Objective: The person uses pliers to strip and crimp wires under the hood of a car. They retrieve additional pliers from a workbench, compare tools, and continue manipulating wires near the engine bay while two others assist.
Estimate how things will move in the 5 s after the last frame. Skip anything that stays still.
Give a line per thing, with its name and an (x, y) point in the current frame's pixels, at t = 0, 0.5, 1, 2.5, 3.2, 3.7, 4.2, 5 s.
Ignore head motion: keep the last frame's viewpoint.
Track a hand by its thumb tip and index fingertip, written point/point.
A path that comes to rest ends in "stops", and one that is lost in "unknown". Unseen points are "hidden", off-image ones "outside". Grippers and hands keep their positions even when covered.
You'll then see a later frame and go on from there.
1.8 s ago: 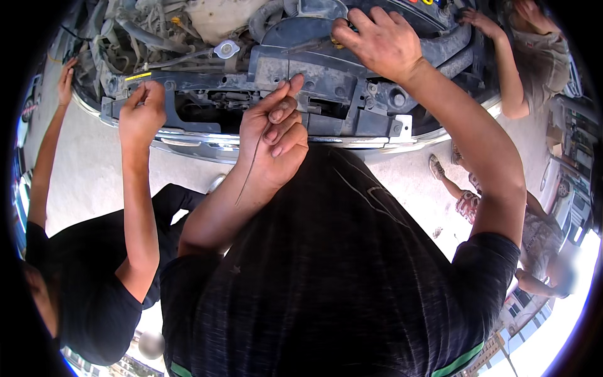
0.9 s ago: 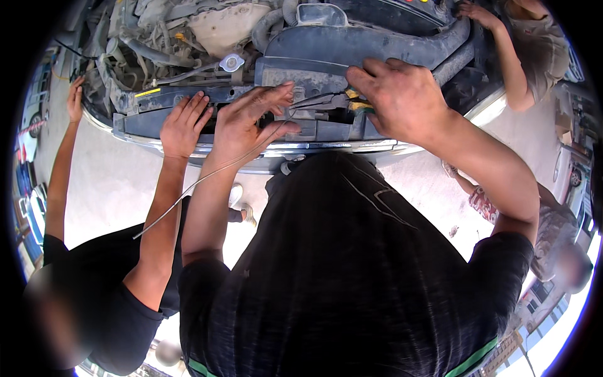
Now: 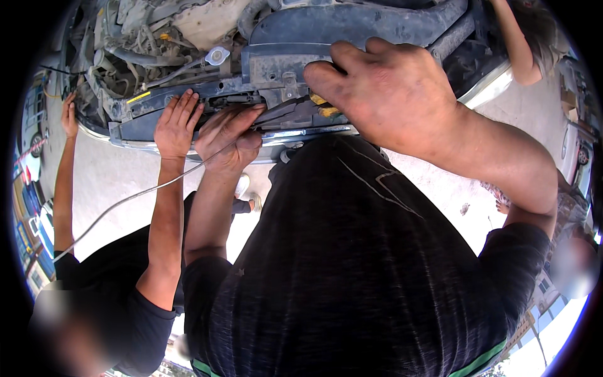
thin metal wire: (170, 182) (157, 154) (217, 179) (209, 218) (200, 208) (222, 210) (243, 212) (275, 185)
green and yellow needle-nose pliers: (318, 104) (325, 100) (338, 124) (327, 134) (326, 142) (325, 138) (335, 136) (346, 129)
left hand: (250, 113)/(252, 100) (241, 125)/(244, 106) (257, 134)/(256, 112) (270, 130)/(273, 116) (284, 136)/(274, 125) (273, 139)/(273, 128) (292, 159)/(288, 135) (307, 150)/(307, 130)
right hand: (342, 85)/(342, 75) (357, 94)/(348, 71) (365, 166)/(311, 131) (349, 176)/(314, 155) (355, 177)/(295, 148) (358, 166)/(297, 150) (372, 166)/(309, 147) (369, 161)/(336, 139)

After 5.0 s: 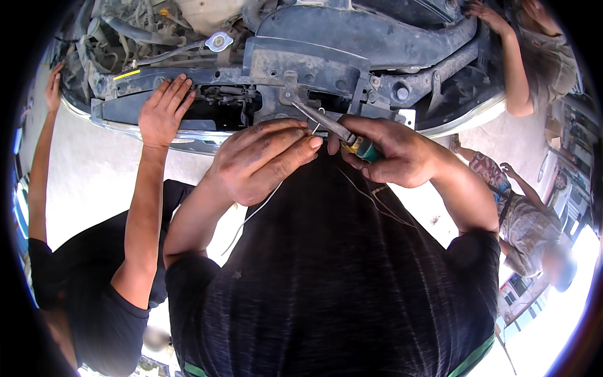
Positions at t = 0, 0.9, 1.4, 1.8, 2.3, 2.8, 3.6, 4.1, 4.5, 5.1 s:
thin metal wire: (273, 191) (302, 166) (307, 175) (293, 175) (285, 159) (292, 105) (306, 140) (312, 180) (322, 201) (312, 163)
green and yellow needle-nose pliers: (351, 141) (353, 145) (345, 167) (342, 162) (341, 152) (346, 122) (368, 151) (374, 178) (379, 196) (347, 156)
left hand: (309, 158)/(316, 139) (312, 167)/(326, 178) (301, 183)/(312, 194) (286, 172)/(295, 202) (272, 156)/(291, 190) (294, 111)/(299, 108) (302, 142)/(309, 132) (306, 180)/(322, 169) (310, 192)/(327, 186) (313, 167)/(316, 160)
right hand: (369, 175)/(338, 150) (371, 154)/(339, 126) (361, 178)/(334, 146) (349, 168)/(326, 139) (350, 161)/(327, 129) (355, 149)/(348, 105) (383, 171)/(355, 137) (392, 194)/(354, 172) (402, 211)/(362, 206) (368, 168)/(333, 123)

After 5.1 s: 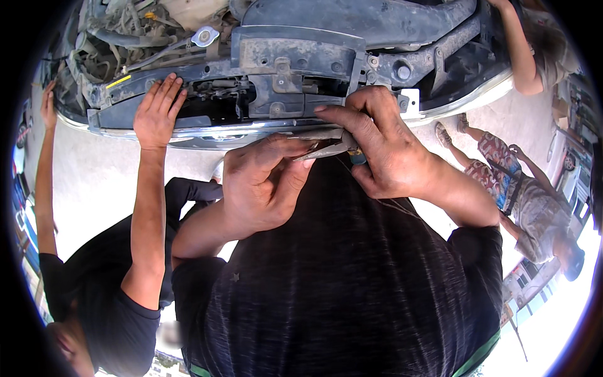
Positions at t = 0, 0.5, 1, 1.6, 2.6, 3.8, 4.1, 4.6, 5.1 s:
thin metal wire: (306, 154) (310, 147) (314, 155) hidden hidden (277, 123) (292, 119) (305, 146) (309, 165)
green and yellow needle-nose pliers: (345, 143) (338, 146) (342, 154) (337, 169) (339, 185) (327, 138) (349, 111) (335, 151) (338, 167)
left hand: (307, 158)/(310, 150) (301, 155)/(299, 144) (309, 163)/(311, 154) (307, 180)/(318, 164) (317, 193)/(326, 175) (300, 124)/(305, 120) (292, 124)/(317, 125) (298, 149)/(309, 138) (300, 167)/(312, 159)
right hand: (369, 155)/(326, 109) (351, 154)/(317, 113) (353, 162)/(319, 128) (347, 167)/(309, 134) (352, 182)/(304, 150) (338, 163)/(352, 142) (366, 162)/(344, 133) (369, 199)/(355, 165) (372, 202)/(356, 174)

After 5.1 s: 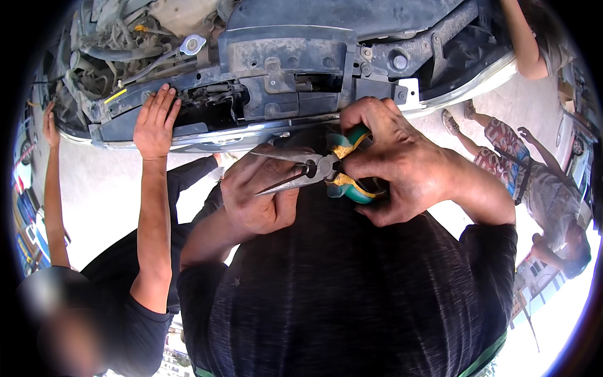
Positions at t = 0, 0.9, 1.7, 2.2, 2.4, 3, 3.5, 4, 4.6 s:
thin metal wire: (300, 170) hidden (490, 233) (551, 149) (564, 109) hidden hidden hidden hidden
green and yellow needle-nose pliers: (332, 168) (376, 230) (482, 249) (546, 172) (563, 136) hidden hidden hidden hidden
left hand: (292, 172)/(302, 164) (348, 225)/(362, 223) (484, 239)/(489, 241) (547, 162)/(550, 164) (563, 124)/(565, 127) unknown
right hand: (370, 202)/(349, 175) (394, 251)/(393, 236) (471, 264)/(479, 256) (542, 187)/(548, 177) (562, 150)/(564, 142) unknown

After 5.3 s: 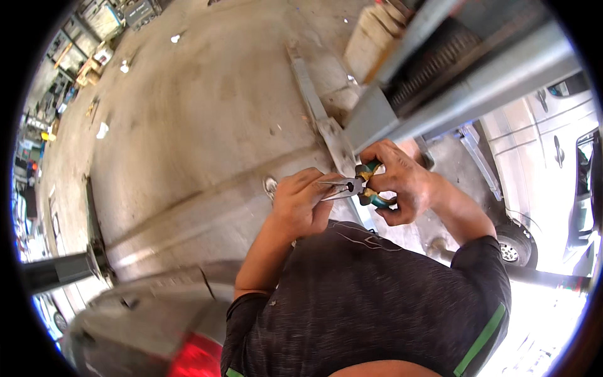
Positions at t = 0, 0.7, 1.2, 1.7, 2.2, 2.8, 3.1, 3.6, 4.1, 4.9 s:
thin metal wire: (295, 205) outside hidden hidden hidden hidden hidden hidden hidden hidden
green and yellow needle-nose pliers: (363, 187) outside outside outside outside outside outside outside stops
left hand: (330, 199)/(339, 184) outside outside outside outside outside outside outside stops
right hand: (387, 214)/(372, 196) outside outside outside outside outside outside outside stops

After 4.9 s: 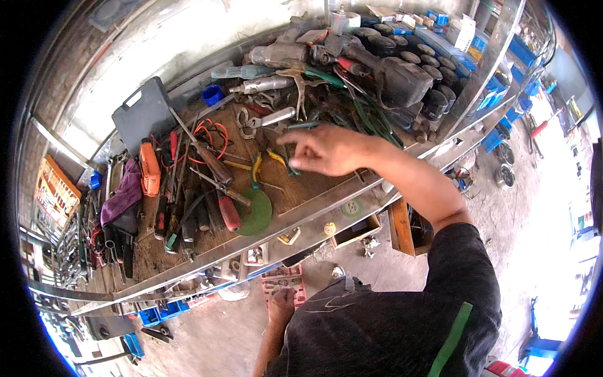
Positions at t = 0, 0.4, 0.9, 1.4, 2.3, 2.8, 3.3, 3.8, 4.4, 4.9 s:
thin metal wire: hidden hidden hidden (229, 354) outside outside outside outside outside outside
large slip-joint pliers with dark green handles: (360, 98) (358, 94) (387, 129) (278, 362) outside outside outside outside stops
left hand: (291, 290)/(293, 293) (280, 296)/(283, 297) (256, 308)/(262, 304) (226, 360)/(237, 358) outside outside outside outside outside outside
right hand: (297, 154)/(292, 141) (357, 101)/(365, 99) (390, 137)/(378, 135) outside/(284, 362) outside outside outside outside stops

